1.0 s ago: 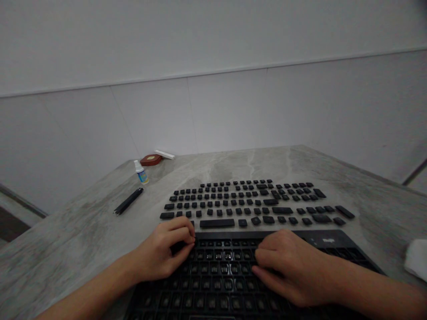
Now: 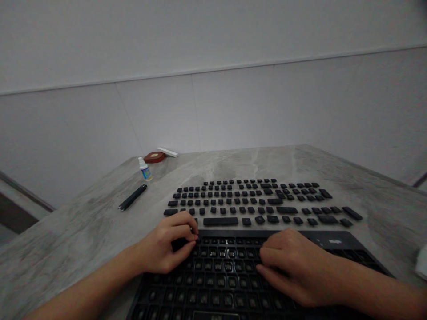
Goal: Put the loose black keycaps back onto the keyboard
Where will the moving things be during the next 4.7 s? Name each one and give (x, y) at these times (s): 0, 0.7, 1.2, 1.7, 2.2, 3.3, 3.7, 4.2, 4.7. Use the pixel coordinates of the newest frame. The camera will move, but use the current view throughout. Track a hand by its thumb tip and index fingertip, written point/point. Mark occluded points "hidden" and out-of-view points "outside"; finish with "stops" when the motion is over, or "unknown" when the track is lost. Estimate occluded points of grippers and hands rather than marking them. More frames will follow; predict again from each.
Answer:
small black keycap: (194, 232) (192, 233) (194, 242) stops
left hand: (192, 241)/(193, 249) (187, 246)/(197, 253) (191, 252)/(194, 258) (188, 248)/(199, 247) (181, 242)/(190, 253) (174, 252)/(202, 245) (174, 246)/(194, 249) (172, 244)/(190, 250) (174, 238)/(165, 254)

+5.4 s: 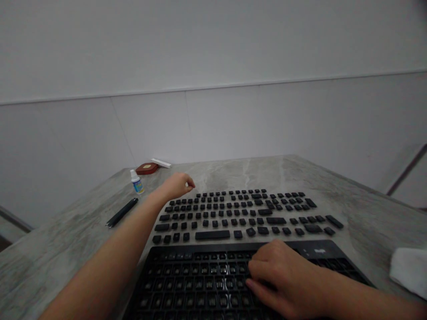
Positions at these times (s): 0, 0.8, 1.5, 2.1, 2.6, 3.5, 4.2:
small black keycap: (198, 196) (198, 195) (202, 250) (196, 256) (197, 255) (195, 253) (195, 251)
left hand: (197, 187)/(193, 186) (201, 196)/(199, 193) (200, 256)/(198, 264) (193, 260)/(193, 266) (195, 262)/(193, 265) (194, 260)/(200, 262) (193, 260)/(200, 261)

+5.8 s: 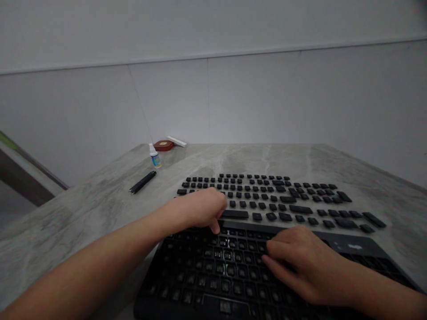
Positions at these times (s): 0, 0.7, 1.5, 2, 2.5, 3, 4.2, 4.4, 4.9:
small black keycap: (222, 175) (222, 175) (221, 176) (228, 159) (224, 230) stops
left hand: (214, 227)/(214, 223) (222, 234)/(219, 242) (215, 237)/(212, 241) (214, 235)/(211, 241) (212, 220)/(208, 231) (214, 225)/(212, 231) (214, 223)/(211, 232) (214, 224)/(211, 231) (215, 234)/(222, 236)
right hand: (265, 258)/(283, 273) (242, 202)/(252, 210) (218, 177)/(221, 175) (223, 161)/(220, 160) (228, 241)/(226, 241) (224, 235)/(228, 237) (228, 231)/(227, 239) stops

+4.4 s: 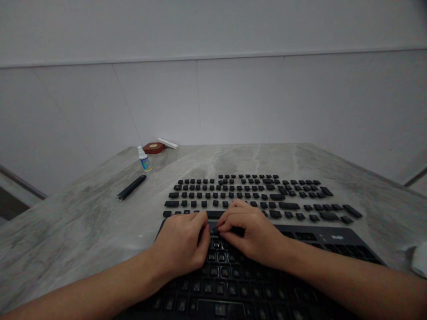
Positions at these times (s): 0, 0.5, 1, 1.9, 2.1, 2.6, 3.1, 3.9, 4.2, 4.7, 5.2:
left hand: (207, 226)/(204, 234) (208, 237)/(215, 238) (207, 235)/(216, 234) (210, 238)/(216, 242) (211, 240)/(214, 246) (208, 237)/(216, 236) (207, 237)/(211, 244) stops
right hand: (222, 231)/(222, 238) (221, 233)/(219, 239) (223, 233)/(221, 241) (224, 239)/(226, 248) (224, 240)/(230, 249) (225, 240)/(227, 246) (237, 193)/(228, 192) (224, 176)/(220, 179) (224, 177)/(219, 179) (222, 172)/(223, 171) (216, 171)/(219, 168)

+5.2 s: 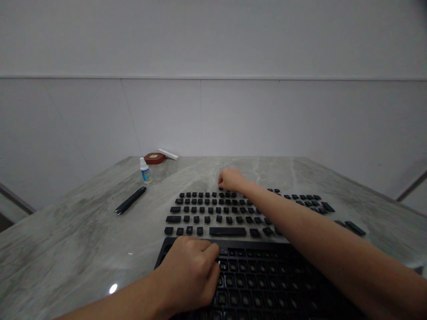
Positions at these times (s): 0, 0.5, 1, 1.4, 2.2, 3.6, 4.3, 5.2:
small black keycap: (221, 188) (220, 188) (226, 203) (234, 251) (235, 252) (240, 251) (240, 251) (243, 252)
left hand: (212, 259)/(215, 268) (214, 258)/(216, 268) (214, 258)/(217, 268) (214, 260)/(228, 254) (219, 258)/(227, 255) (206, 237)/(220, 234) (214, 258)/(233, 252) (215, 260)/(234, 253)
right hand: (218, 184)/(220, 181) (218, 187)/(220, 183) (226, 206)/(227, 207) (236, 256)/(240, 255) (236, 254)/(241, 255) (239, 252)/(239, 260) (244, 258)/(244, 264) (258, 266)/(242, 261)

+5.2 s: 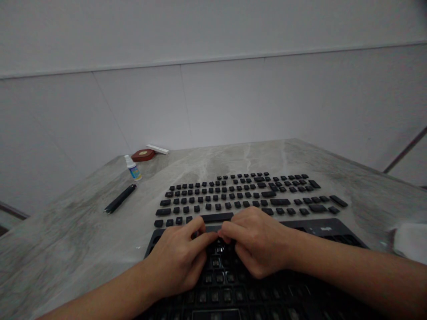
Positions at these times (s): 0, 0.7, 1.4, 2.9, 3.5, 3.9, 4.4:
small black keycap: (219, 178) (219, 178) (219, 178) (212, 171) (230, 236) (226, 234) (232, 232)
right hand: (241, 247)/(226, 244) (242, 233)/(233, 239) (235, 204)/(226, 206) (213, 176)/(214, 177) (234, 236)/(233, 239) (231, 239)/(233, 244) (240, 229)/(232, 230)

